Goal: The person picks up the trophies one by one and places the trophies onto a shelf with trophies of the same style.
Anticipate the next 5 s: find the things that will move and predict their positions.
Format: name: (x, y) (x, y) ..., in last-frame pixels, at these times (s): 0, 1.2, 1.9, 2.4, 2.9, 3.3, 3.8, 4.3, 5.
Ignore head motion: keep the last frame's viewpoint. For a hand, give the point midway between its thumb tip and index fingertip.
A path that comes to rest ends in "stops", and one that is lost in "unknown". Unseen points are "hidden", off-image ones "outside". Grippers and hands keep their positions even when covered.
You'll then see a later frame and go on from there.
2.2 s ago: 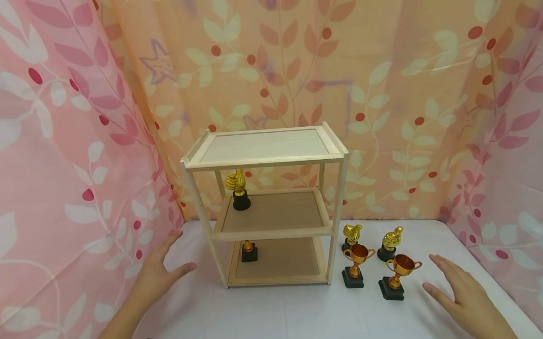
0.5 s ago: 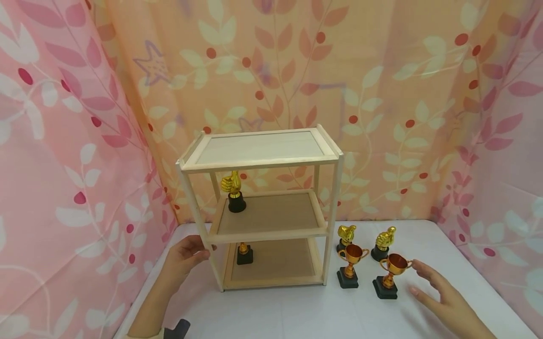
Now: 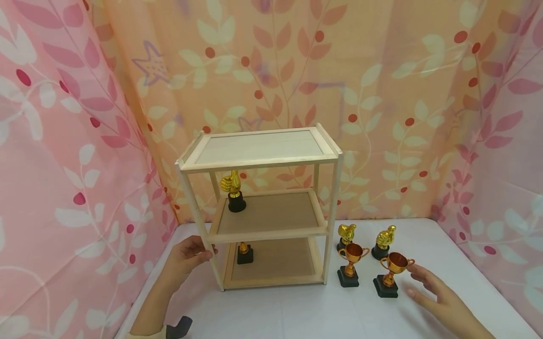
copper cup trophy with black base: (391, 274) (391, 274) (391, 274) (391, 274) (391, 272) (393, 268) (398, 262) (397, 260) (377, 262)
right hand: (409, 279) (398, 286) (394, 288) (393, 286) (391, 284) (394, 281) (398, 276) (396, 274) (375, 277)

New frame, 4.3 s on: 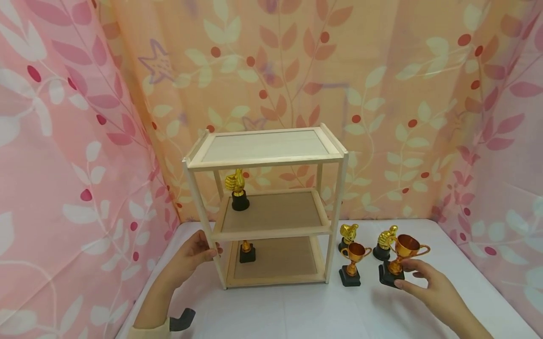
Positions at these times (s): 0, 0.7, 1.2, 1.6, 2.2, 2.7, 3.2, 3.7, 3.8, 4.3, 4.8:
copper cup trophy with black base: (400, 260) (380, 261) (362, 264) (351, 265) (334, 266) (321, 266) (304, 270) (292, 266) (290, 265) (282, 258) (276, 253)
right hand: (398, 274) (378, 276) (361, 279) (350, 281) (335, 280) (320, 279) (305, 281) (294, 276) (293, 275) (282, 268) (276, 260)

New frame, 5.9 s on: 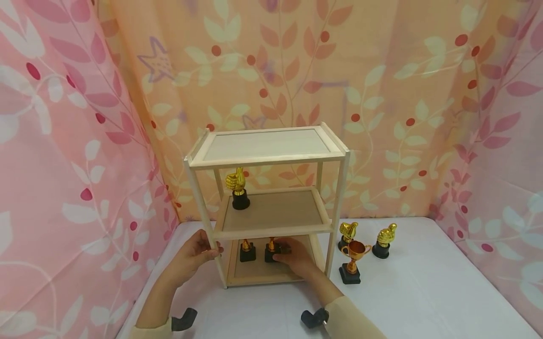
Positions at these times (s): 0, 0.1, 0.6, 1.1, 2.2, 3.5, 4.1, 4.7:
right hand: (273, 250) (273, 249) (271, 248) (271, 249) (277, 249) (296, 271) (340, 249) (359, 236)

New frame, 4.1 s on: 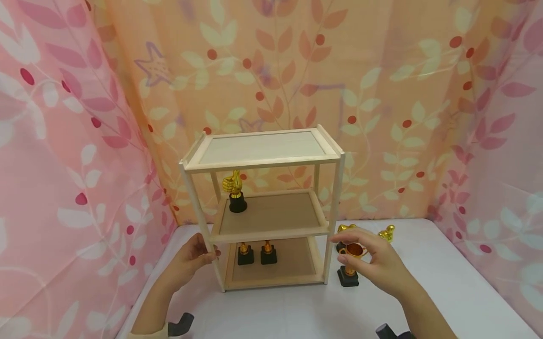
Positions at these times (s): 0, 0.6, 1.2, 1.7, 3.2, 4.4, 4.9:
copper cup trophy with black base: (350, 265) (350, 265) (350, 265) (350, 265) (351, 264) (356, 251) (359, 238)
right hand: (337, 252) (356, 239) (361, 242) (357, 256) (355, 274) (358, 265) (360, 252)

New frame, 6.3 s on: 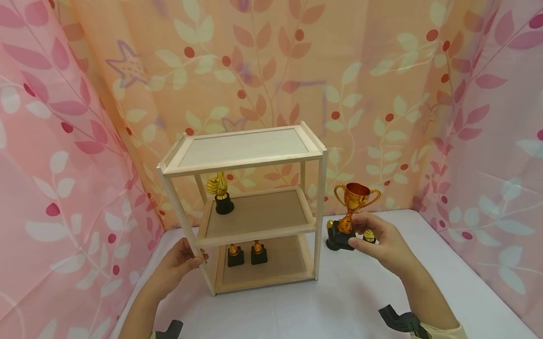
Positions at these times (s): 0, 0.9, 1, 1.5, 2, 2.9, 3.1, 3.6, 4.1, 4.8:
copper cup trophy with black base: (350, 215) (322, 238) (318, 241) (304, 254) (290, 262) (283, 257) (283, 256) (281, 250) stops
right hand: (350, 233) (325, 256) (322, 258) (308, 266) (293, 275) (285, 266) (284, 263) (284, 255) stops

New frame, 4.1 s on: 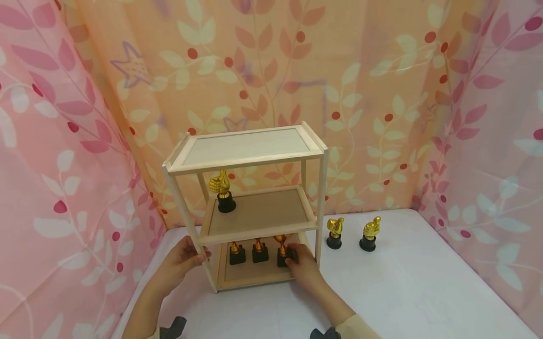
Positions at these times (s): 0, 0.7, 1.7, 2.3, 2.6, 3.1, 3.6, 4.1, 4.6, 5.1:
right hand: (286, 253) (287, 251) (288, 248) (287, 245) (284, 248) (267, 253) (293, 253) (339, 228) (349, 212) (346, 213)

